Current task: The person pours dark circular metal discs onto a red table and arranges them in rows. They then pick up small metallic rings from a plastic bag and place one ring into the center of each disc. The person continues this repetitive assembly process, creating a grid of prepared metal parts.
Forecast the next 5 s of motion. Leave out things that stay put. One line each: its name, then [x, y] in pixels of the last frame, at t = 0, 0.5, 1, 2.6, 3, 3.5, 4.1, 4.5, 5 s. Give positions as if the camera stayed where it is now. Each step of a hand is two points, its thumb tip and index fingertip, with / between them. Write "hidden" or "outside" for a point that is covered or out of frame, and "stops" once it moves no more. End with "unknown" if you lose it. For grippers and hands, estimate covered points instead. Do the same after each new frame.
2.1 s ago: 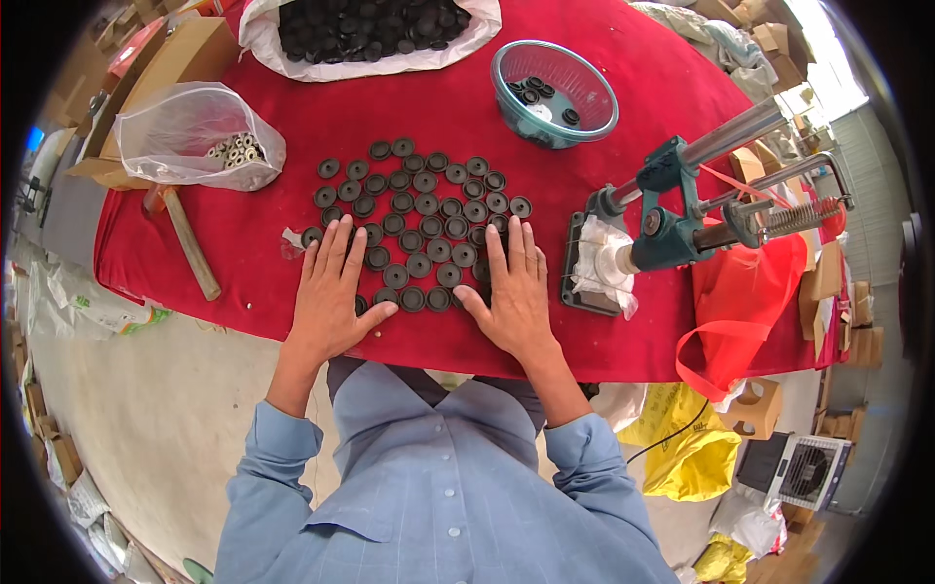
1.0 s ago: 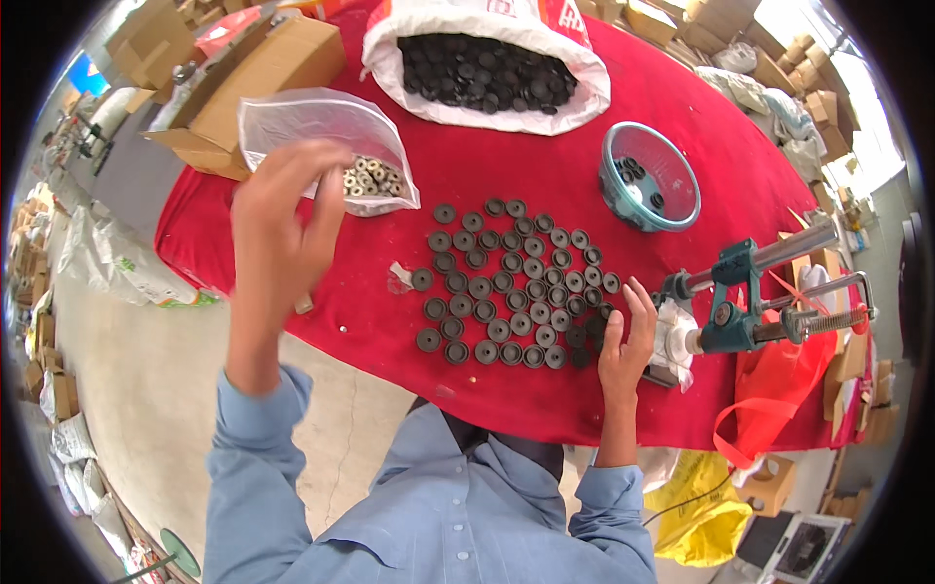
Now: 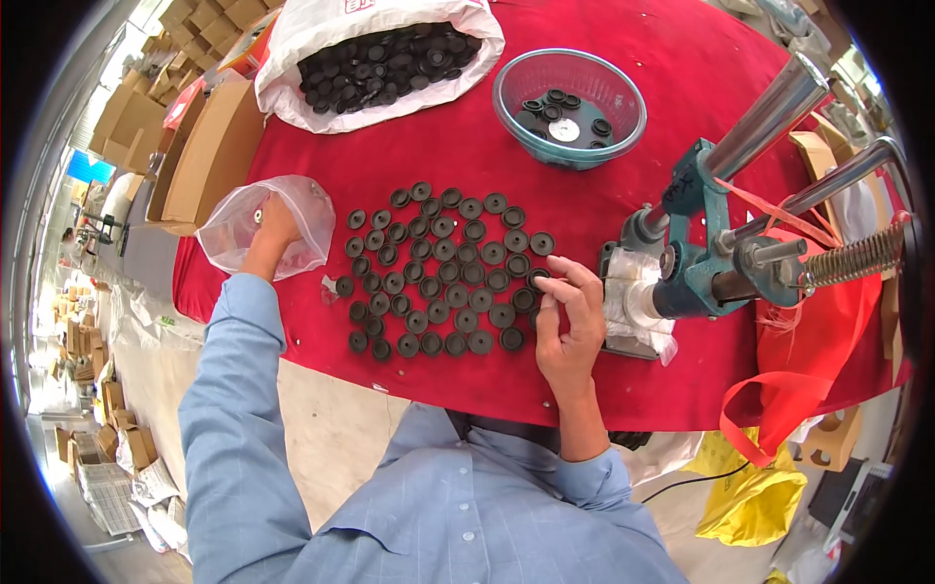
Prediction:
clear plastic bag of metal rings: [266, 226] [276, 237] [281, 231] [263, 253] [272, 258] stops
handful of shiny metal rings: hidden hidden hidden [291, 235] [416, 387] [427, 397] [425, 397] [426, 401] [439, 421]
left hand: [316, 201]/[310, 193] [321, 201]/[313, 202] [322, 197]/[314, 196] [280, 216]/[293, 208] [392, 352]/[415, 353] [411, 368]/[432, 369] [413, 365]/[431, 373] [420, 367]/[436, 382] [445, 383]/[459, 412]
right hand: [548, 297]/[540, 280] [544, 299]/[536, 286] [550, 296]/[542, 283] [552, 284]/[543, 271] [442, 405]/[443, 377] [447, 410]/[440, 393] [495, 348]/[489, 335] [504, 366]/[492, 344] [483, 385]/[462, 354]

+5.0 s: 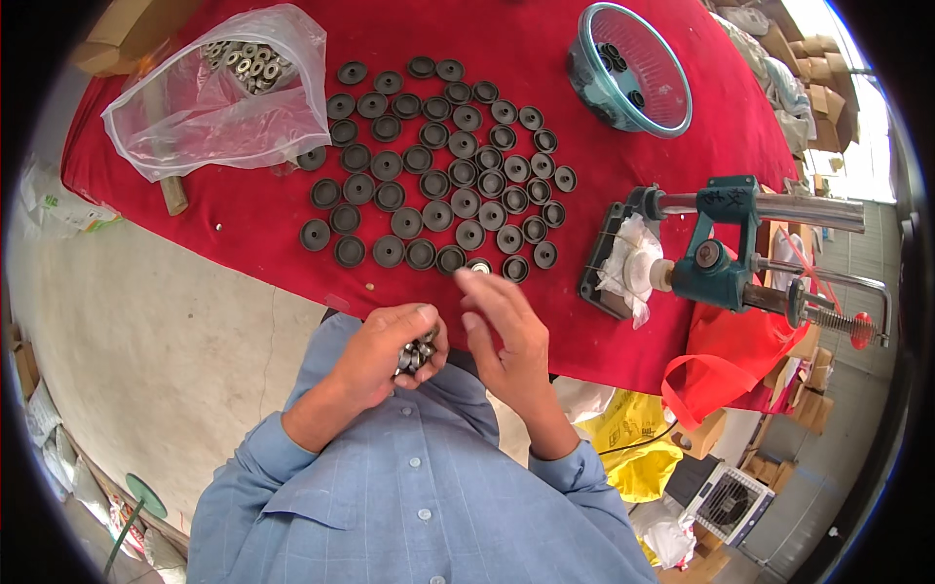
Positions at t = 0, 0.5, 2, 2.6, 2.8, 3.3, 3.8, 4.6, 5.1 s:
handful of shiny metal rings: [413, 355] [429, 365] [421, 313] stops
small shiny metal ring: hidden hidden hidden hidden hidden hidden hidden [450, 296] [542, 256]
left hand: [428, 307]/[438, 344] [464, 334]/[451, 371] [417, 263]/[448, 284] [412, 273]/[452, 268] [417, 278]/[451, 274] [422, 278]/[457, 275] [421, 276]/[458, 272] [420, 277]/[460, 268] [420, 277]/[464, 275]
right hand: [470, 315]/[459, 276] [457, 341]/[433, 320] [480, 280]/[475, 248] [456, 313]/[460, 295] [514, 266]/[524, 251] [510, 270]/[509, 245] [507, 274]/[508, 249] [453, 307]/[456, 277] [543, 267]/[550, 248]

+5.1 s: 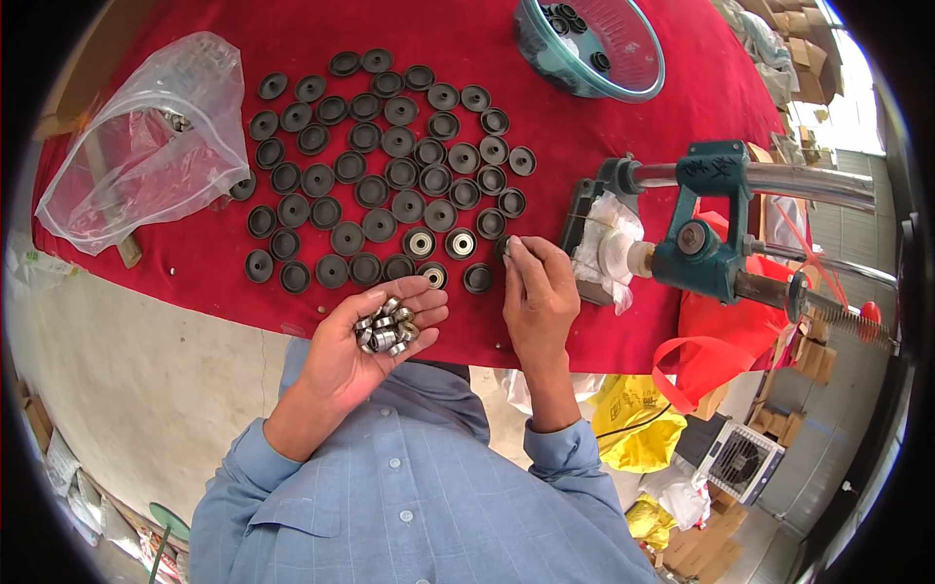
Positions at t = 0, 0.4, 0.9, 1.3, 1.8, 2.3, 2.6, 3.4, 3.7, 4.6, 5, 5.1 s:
handful of shiny metal rings: [386, 328] [383, 326] [368, 330] [334, 354] [310, 354] [307, 356] [305, 351] stops
left hand: [376, 289]/[424, 279] [369, 288]/[415, 280] [346, 299]/[388, 279] [314, 325]/[343, 303] [290, 328]/[321, 307] [287, 328]/[314, 310] [282, 324]/[310, 302] [284, 323]/[311, 305] [284, 323]/[311, 307] [285, 319]/[310, 300] [280, 321]/[313, 291] [282, 321]/[316, 290]
right hand: [511, 259]/[515, 238] [511, 287]/[509, 248] [417, 353]/[409, 318] [362, 359]/[354, 340] [358, 291]/[346, 274] [369, 307]/[348, 275] [371, 310]/[349, 276] [364, 254]/[361, 236] [361, 249]/[356, 232] [373, 280]/[361, 238] [344, 330]/[317, 297] [344, 333]/[318, 305]

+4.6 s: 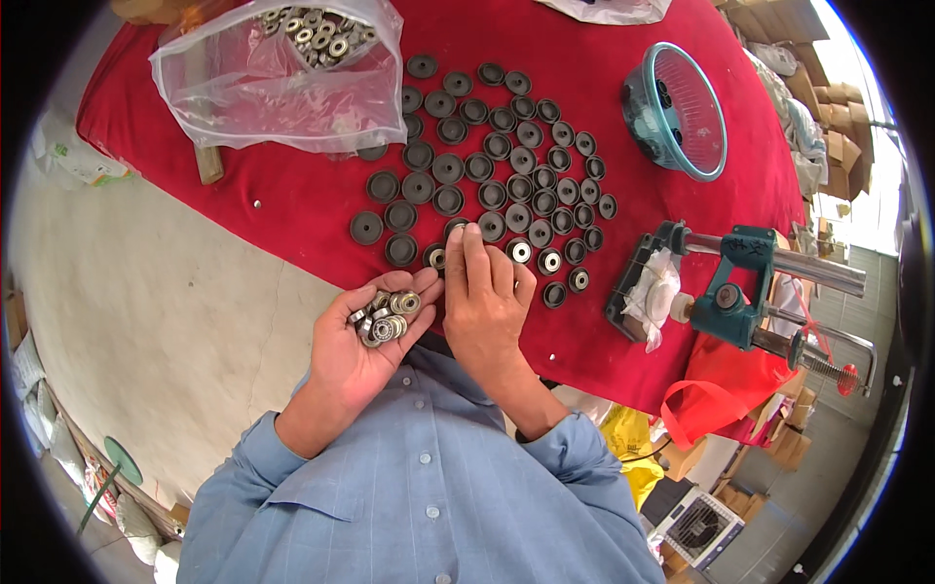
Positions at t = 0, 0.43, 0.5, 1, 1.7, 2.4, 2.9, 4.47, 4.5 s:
handful of shiny metal rings: [383, 318] [378, 316] [378, 318] [385, 320] [388, 320] [363, 324] [341, 329] [420, 315] [421, 314]
small shiny metal ring: hidden hidden [404, 301] [493, 229] stops
left hand: [364, 287]/[399, 274] [357, 287]/[400, 268] [359, 288]/[402, 267] [370, 289]/[413, 273] [375, 291]/[415, 279] [346, 292]/[391, 268] [326, 300]/[360, 282] [410, 280]/[455, 271] [408, 281]/[453, 271]
right hand: [458, 273]/[461, 232] [429, 311]/[419, 272] [426, 314]/[415, 280] [495, 244]/[498, 227] [494, 263]/[490, 231] [404, 330]/[382, 297] [381, 247]/[373, 222] [448, 334]/[447, 312] [453, 332]/[452, 311]

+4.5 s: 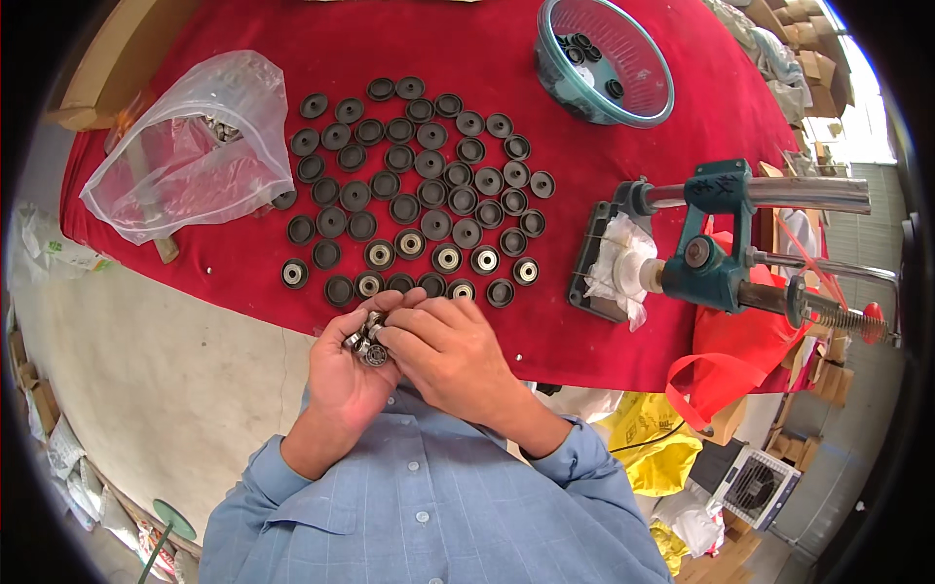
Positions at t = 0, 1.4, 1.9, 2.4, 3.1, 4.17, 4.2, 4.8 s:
small shiny metal ring: [375, 331] [466, 233] stops
small shiny metal ring: hidden hidden hidden hidden hidden [378, 347] [377, 346] [403, 313]
left hand: [351, 311]/[390, 293] [362, 316]/[396, 301] [358, 319]/[394, 301] [353, 314]/[393, 294] [346, 317]/[382, 294] [340, 315]/[364, 303] [340, 316]/[363, 306] [388, 318]/[400, 312]
right hand: [400, 353]/[387, 334] [474, 265]/[470, 235] [407, 359]/[393, 338] [441, 232]/[442, 219] [442, 258]/[440, 221] [386, 361]/[377, 336] [386, 359]/[378, 335] [410, 320]/[410, 301]

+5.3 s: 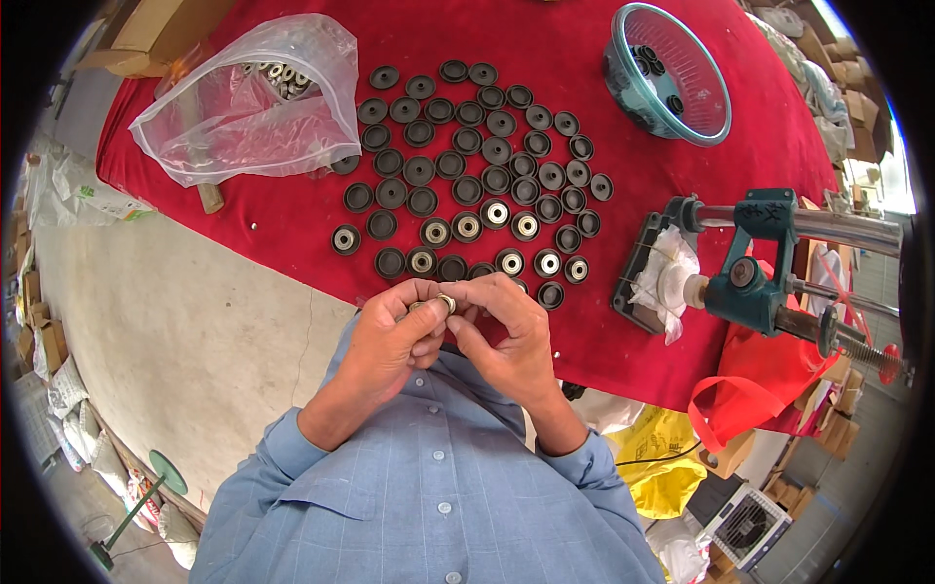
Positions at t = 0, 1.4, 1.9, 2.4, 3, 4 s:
small shiny metal ring: [446, 304] [420, 204] [390, 196] stops
left hand: [441, 300]/[448, 300] [398, 307]/[428, 291] [397, 313]/[426, 299] [394, 312]/[425, 301] [382, 300]/[410, 270] [385, 298]/[421, 275]
right hand: [456, 320]/[443, 284] [424, 220]/[427, 202] [399, 208]/[391, 192] [424, 231]/[398, 196] [402, 314]/[386, 285] [433, 187]/[426, 171]

